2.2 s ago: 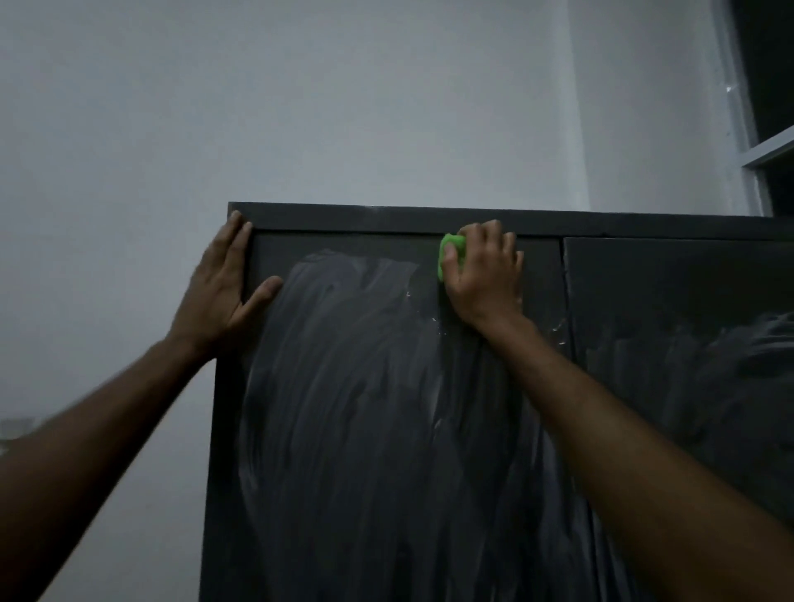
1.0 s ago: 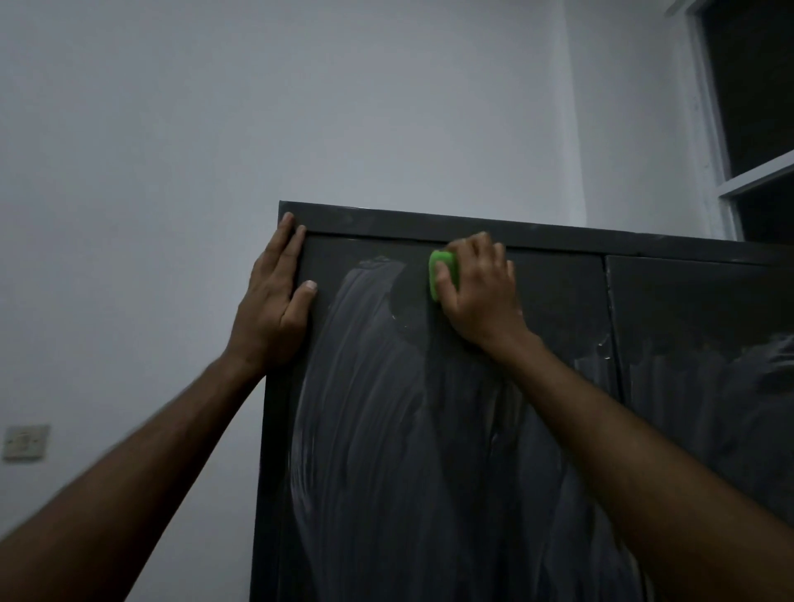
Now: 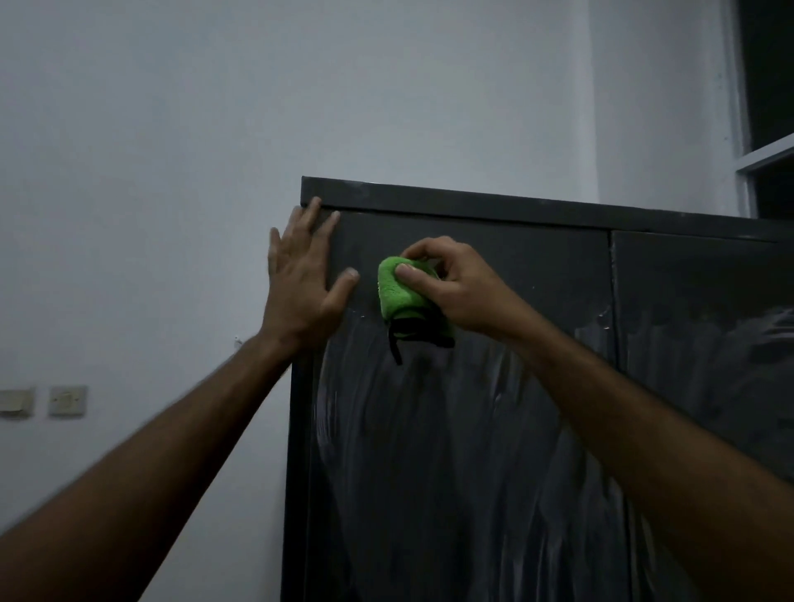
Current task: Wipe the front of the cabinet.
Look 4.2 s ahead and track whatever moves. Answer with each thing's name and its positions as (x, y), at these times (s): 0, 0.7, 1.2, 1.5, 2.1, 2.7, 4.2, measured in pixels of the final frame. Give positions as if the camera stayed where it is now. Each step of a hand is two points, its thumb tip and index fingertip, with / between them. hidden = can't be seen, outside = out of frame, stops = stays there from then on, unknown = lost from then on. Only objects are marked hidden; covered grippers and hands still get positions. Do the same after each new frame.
green cloth with black trim: (409, 300) (414, 348) (370, 310) (349, 295) (358, 299) (399, 297) (488, 347)
left hand: (355, 269)/(338, 216) (370, 327)/(372, 321) (313, 328)/(317, 310) (309, 297)/(316, 292) (397, 347)/(361, 288) (433, 342)/(406, 285) (510, 400)/(502, 341)
right hand: (399, 270)/(400, 269) (421, 342)/(418, 331) (407, 314)/(404, 297) (398, 300)/(384, 302) (461, 310)/(441, 273) (586, 297)/(586, 265) (599, 299)/(590, 265)

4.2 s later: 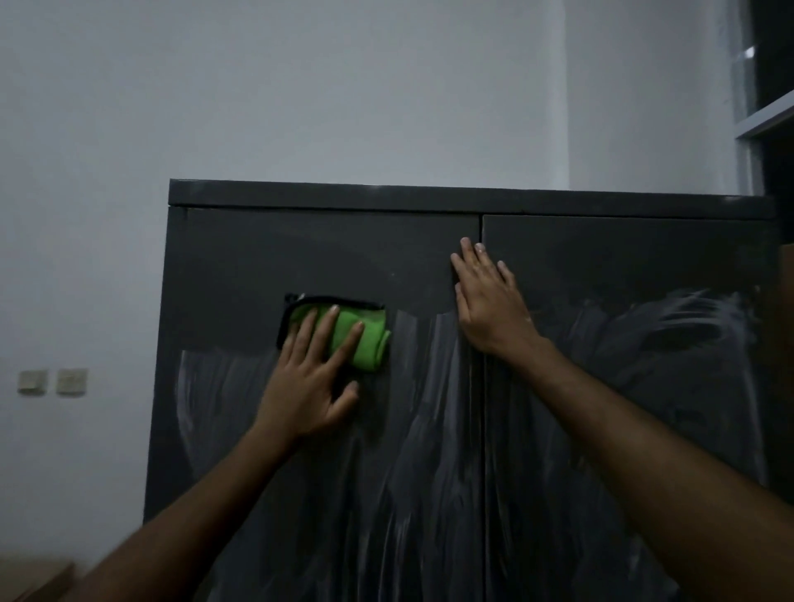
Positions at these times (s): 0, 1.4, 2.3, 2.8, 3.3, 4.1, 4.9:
green cloth with black trim: (337, 331) (486, 312) (554, 305) (584, 298) (604, 304) (621, 260) (689, 327)
left hand: (355, 383)/(356, 326) (500, 342)/(503, 304) (568, 332)/(567, 297) (599, 324)/(598, 290) (612, 333)/(623, 300) (641, 286)/(636, 253) (700, 353)/(708, 320)
right hand: (460, 284)/(457, 249) (571, 288)/(544, 256) (652, 308)/(623, 259) (660, 314)/(626, 261) (677, 292)/(648, 248) (763, 270)/(760, 239) (770, 278)/(755, 258)

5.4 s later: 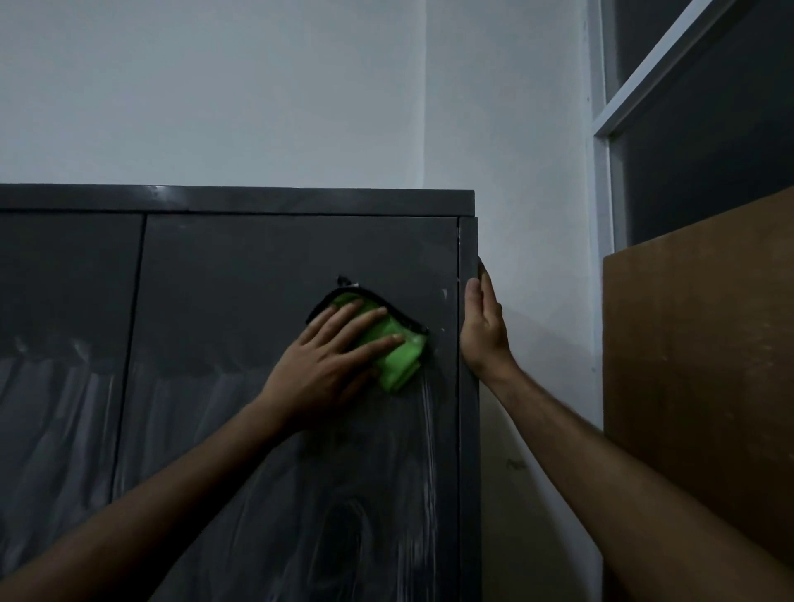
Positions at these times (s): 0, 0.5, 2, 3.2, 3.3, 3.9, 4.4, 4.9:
green cloth with black trim: (371, 335) (403, 327) (359, 400) (308, 409) (267, 421) (190, 362) (164, 356) (116, 334)
left hand: (377, 366)/(395, 330) (406, 360)/(425, 327) (368, 430)/(381, 391) (318, 443)/(331, 404) (276, 455)/(293, 414) (203, 389)/(215, 349) (180, 383)/(192, 344) (136, 364)/(146, 324)
right hand: (473, 281)/(475, 259) (480, 286)/(475, 272) (476, 298)/(480, 279) (442, 327)/(480, 298) (438, 329)/(474, 302) (434, 331)/(472, 307) (428, 334)/(470, 309) (264, 346)/(286, 308)

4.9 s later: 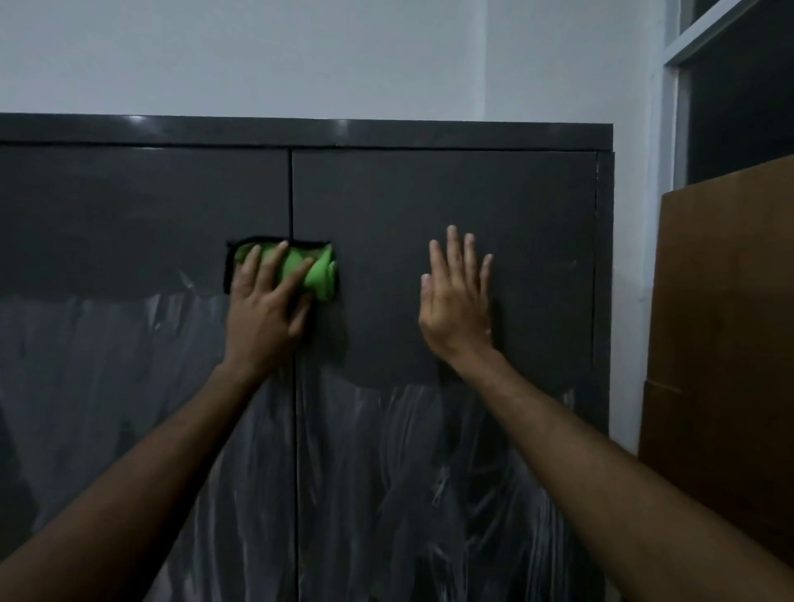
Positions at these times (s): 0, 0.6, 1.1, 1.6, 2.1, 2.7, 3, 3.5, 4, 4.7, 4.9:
green cloth with black trim: (283, 269) (281, 270) (243, 253) (194, 257) (166, 257) (145, 320) (59, 274) (33, 278) (6, 278) (49, 369) (22, 318)
left hand: (305, 296)/(304, 259) (303, 298)/(303, 264) (268, 282)/(266, 246) (220, 286)/(221, 250) (185, 293)/(192, 253) (151, 352)/(171, 316) (80, 307)/(91, 265) (57, 310)/(67, 267) (36, 311)/(43, 269) (42, 396)/(65, 359) (17, 339)/(24, 322)
right hand: (427, 277)/(438, 242) (393, 279)/(421, 247) (388, 277)/(422, 247) (305, 282)/(332, 253) (259, 289)/(291, 262) (260, 293)/(289, 265) (259, 294)/(291, 264) (254, 293)/(292, 265) (251, 293)/(292, 267) (197, 296)/(232, 265) (72, 318)/(89, 318)

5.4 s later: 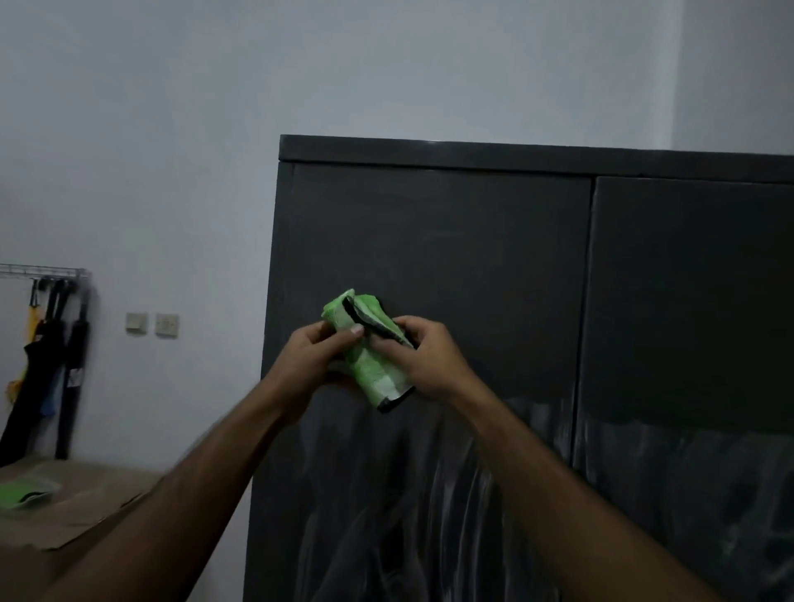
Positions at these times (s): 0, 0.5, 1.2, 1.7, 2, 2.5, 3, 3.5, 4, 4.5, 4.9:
green cloth with black trim: (370, 349) (402, 249) (326, 309) (318, 343) (322, 266) (374, 250) (418, 201) (408, 251) (386, 294) (381, 313) (420, 342)
left hand: (358, 326)/(368, 326) (385, 264)/(393, 247) (287, 234)/(304, 211) (267, 239)/(293, 222) (276, 245)/(293, 221) (298, 266)/(299, 228) (290, 261)/(278, 223) (275, 259)/(272, 228) (285, 275)/(271, 236) (290, 297)/(269, 261) (306, 309)/(279, 265)
right hand: (374, 340)/(375, 334) (397, 276)/(418, 252) (313, 328)/(316, 293) (313, 362)/(305, 325) (308, 287)/(314, 247) (358, 263)/(386, 231) (400, 205)/(433, 181) (390, 262)/(420, 233) (373, 309)/(392, 274) (369, 331)/(382, 294) (409, 359)/(423, 324)

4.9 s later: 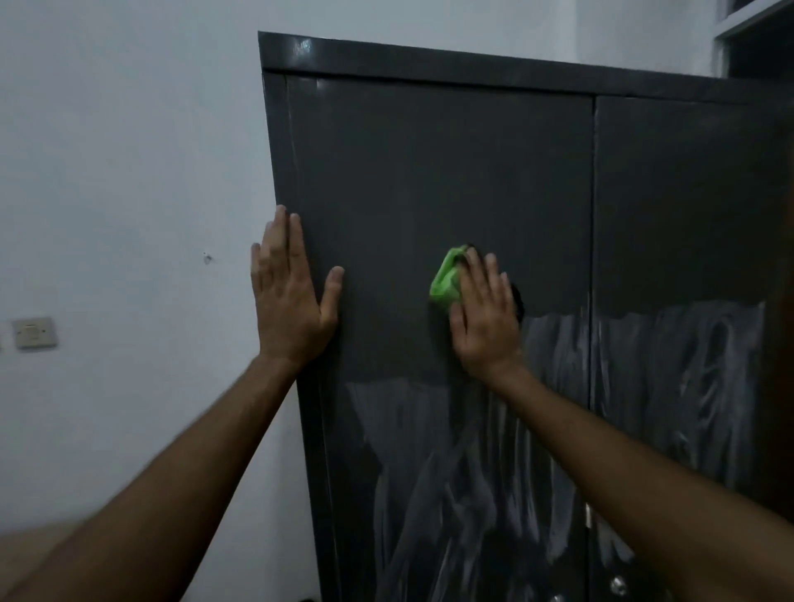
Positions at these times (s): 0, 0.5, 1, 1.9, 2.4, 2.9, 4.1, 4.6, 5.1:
green cloth with black trim: (462, 281) (510, 268) (535, 269) (584, 294) (596, 320) (631, 316) (690, 287) (709, 307) (713, 325)
left hand: (337, 264)/(290, 215) (365, 291)/(352, 245) (381, 299)/(374, 259) (525, 275)/(520, 238) (575, 273)/(570, 246) (595, 265)/(596, 229) (695, 266)/(685, 239) (682, 268)/(681, 239) (680, 267)/(681, 237)
right hand: (453, 300)/(462, 261) (501, 283)/(523, 251) (526, 284)/(547, 258) (579, 314)/(585, 279) (595, 339)/(592, 305) (632, 337)/(630, 304) (674, 306)/(688, 275) (703, 326)/(707, 294) (707, 341)/(704, 312)

